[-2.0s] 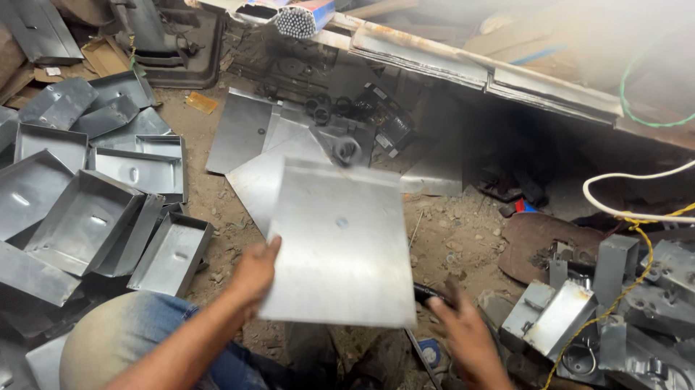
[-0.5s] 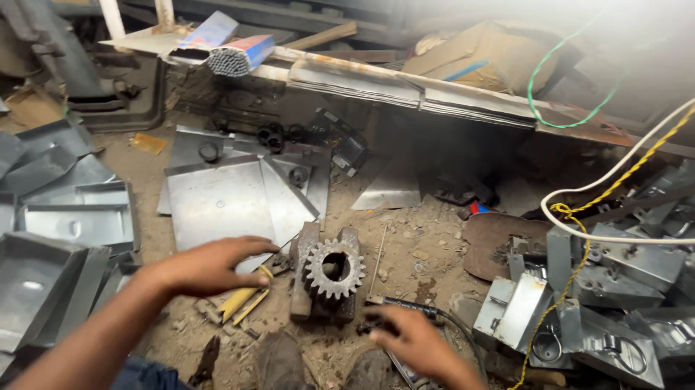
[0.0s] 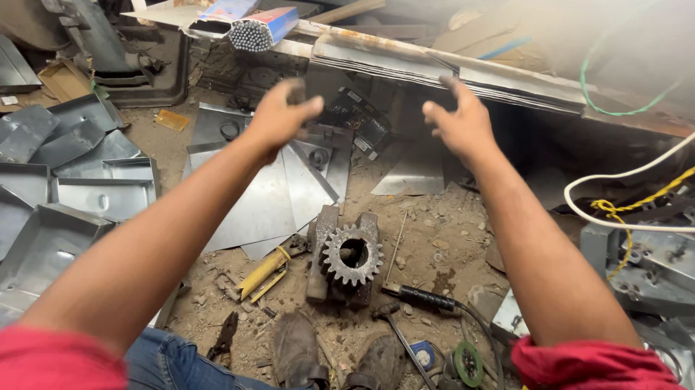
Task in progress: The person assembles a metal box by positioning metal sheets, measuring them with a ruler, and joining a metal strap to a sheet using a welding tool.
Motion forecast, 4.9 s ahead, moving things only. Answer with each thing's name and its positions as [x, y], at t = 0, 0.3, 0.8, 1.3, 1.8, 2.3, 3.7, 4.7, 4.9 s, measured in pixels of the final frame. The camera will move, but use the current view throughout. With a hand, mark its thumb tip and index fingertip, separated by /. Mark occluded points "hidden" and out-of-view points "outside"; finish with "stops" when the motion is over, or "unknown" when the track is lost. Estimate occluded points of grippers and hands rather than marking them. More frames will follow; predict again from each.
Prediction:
metal sheet with a folded edge: [384, 54] [384, 54] [376, 54] [378, 53] [359, 133] [343, 306] [341, 268] [347, 274] [349, 276]
left hand: [320, 108]/[306, 85] [335, 61]/[305, 33] [340, 60]/[315, 46] [323, 55]/[310, 67] [278, 155]/[281, 154] [279, 351]/[269, 353] [283, 314]/[269, 308] [277, 280]/[269, 278] [284, 280]/[276, 277]
right hand: [427, 112]/[441, 82] [415, 89]/[450, 61] [422, 59]/[444, 53] [442, 65]/[453, 60] [461, 141]/[472, 131] [409, 313]/[416, 288] [379, 334]/[402, 292] [443, 321]/[453, 291] [440, 324]/[450, 294]

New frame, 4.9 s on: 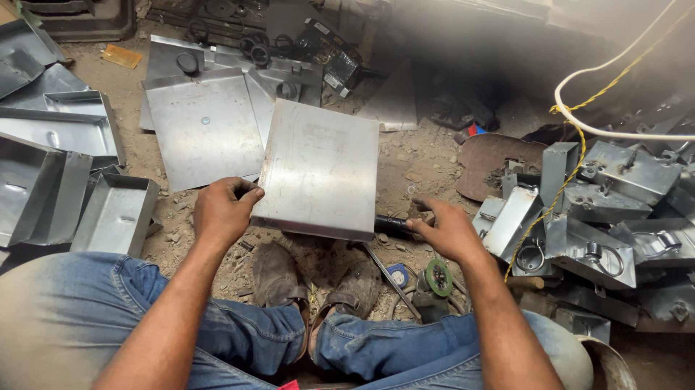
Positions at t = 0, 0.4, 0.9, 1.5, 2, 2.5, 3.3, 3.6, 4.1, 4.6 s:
left hand: [260, 193]/[253, 192] [258, 192]/[252, 193] [254, 188]/[248, 190] [250, 182]/[240, 185] [245, 184]/[230, 170] [243, 183]/[235, 175] [264, 214]/[244, 221] [282, 227]/[262, 238] [317, 225]/[297, 233] [300, 213]/[288, 212]
right hand: [409, 224]/[419, 200] [410, 236]/[415, 210] [411, 244]/[415, 216] [385, 302]/[364, 244] outside [420, 324]/[391, 274] [435, 242]/[435, 210] [438, 239]/[437, 210] [460, 235]/[460, 210] [455, 234]/[454, 210]

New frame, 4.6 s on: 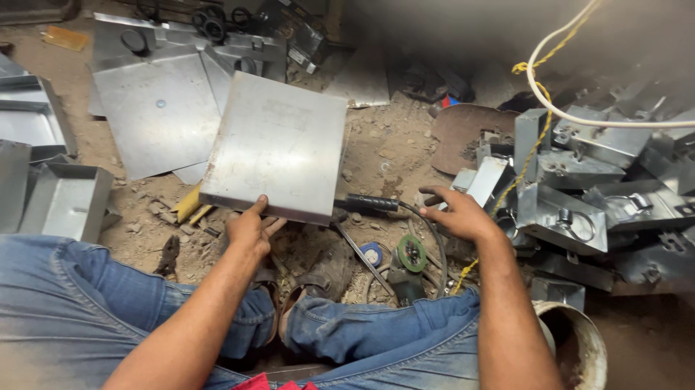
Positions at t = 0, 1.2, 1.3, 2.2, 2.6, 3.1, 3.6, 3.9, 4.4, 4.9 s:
metal sheet with a folded edge: [279, 146] [265, 168] stops
left hand: [263, 200]/[252, 199] [313, 244]/[319, 240] [290, 242]/[295, 241] [238, 219]/[228, 216] [190, 190]/[191, 177] outside outside outside outside unknown
right hand: [422, 213]/[421, 188] [420, 222]/[420, 200] [418, 227]/[418, 203] [413, 235]/[411, 211] [412, 232]/[412, 208] [402, 239]/[401, 213] [397, 247]/[390, 223] [395, 247]/[392, 223] [396, 246]/[392, 223] [387, 253]/[385, 229]

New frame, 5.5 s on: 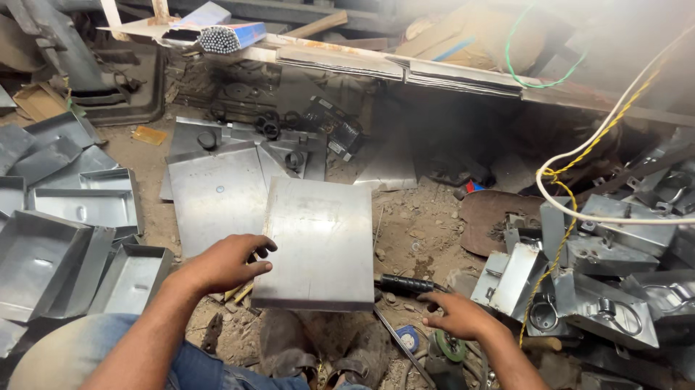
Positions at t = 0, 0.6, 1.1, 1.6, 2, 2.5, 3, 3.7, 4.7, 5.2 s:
left hand: [268, 266]/[270, 251] [265, 258]/[266, 244] [266, 255]/[266, 238] [265, 254]/[265, 237] [264, 255]/[265, 237] [264, 255]/[265, 237] [263, 256]/[263, 239] [259, 267]/[260, 245] outside/[141, 367] [190, 359]/[185, 339]
right hand: [423, 319]/[417, 294] [419, 325]/[414, 300] [421, 320]/[418, 296] [421, 321]/[418, 297] [421, 322]/[418, 298] [421, 322]/[417, 298] [420, 322]/[416, 298] [429, 292]/[423, 271] [480, 227]/[482, 231] [488, 206]/[489, 203]

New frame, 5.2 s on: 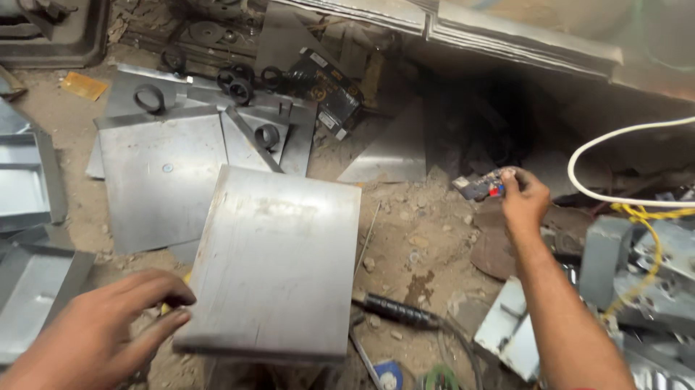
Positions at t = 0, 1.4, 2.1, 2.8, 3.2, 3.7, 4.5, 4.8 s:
pointed metal strap with holes: [481, 184] [312, 234] [316, 236] [312, 233] [313, 236] [310, 234] stops
blue and white tape measure: [387, 377] [387, 377] [396, 319] [401, 287] [409, 273] [420, 288] [378, 311] [335, 314]
left hand: [186, 322]/[180, 301] [312, 260]/[308, 256] [314, 261]/[311, 258] [311, 256]/[312, 259] [311, 258]/[311, 258] [308, 257]/[309, 258] [307, 256]/[305, 252] [309, 255]/[313, 259]
right hand: [503, 173]/[504, 171] [391, 211]/[390, 211] [411, 298]/[401, 285] [414, 292]/[405, 278] [411, 272]/[413, 261] [410, 261]/[406, 272] [372, 326]/[378, 295] [324, 328]/[330, 286]

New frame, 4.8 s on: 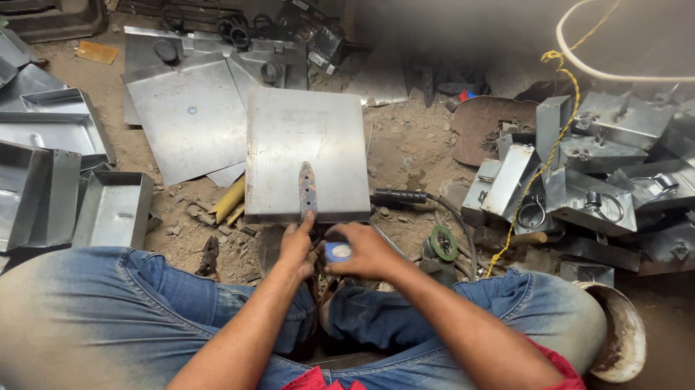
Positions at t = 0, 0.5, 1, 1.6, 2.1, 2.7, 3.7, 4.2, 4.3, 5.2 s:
blue and white tape measure: [339, 252] [337, 247] [385, 235] [435, 207] [446, 196] [433, 192] [426, 187] [427, 188] [427, 188] [374, 174]
right hand: [330, 270]/[332, 234] [321, 252]/[341, 240] [376, 242]/[376, 221] [428, 211]/[426, 210] [438, 198]/[439, 192] [425, 190]/[425, 184] [420, 186]/[421, 180] [421, 187]/[421, 180] [420, 187]/[421, 180] [372, 178]/[373, 176]

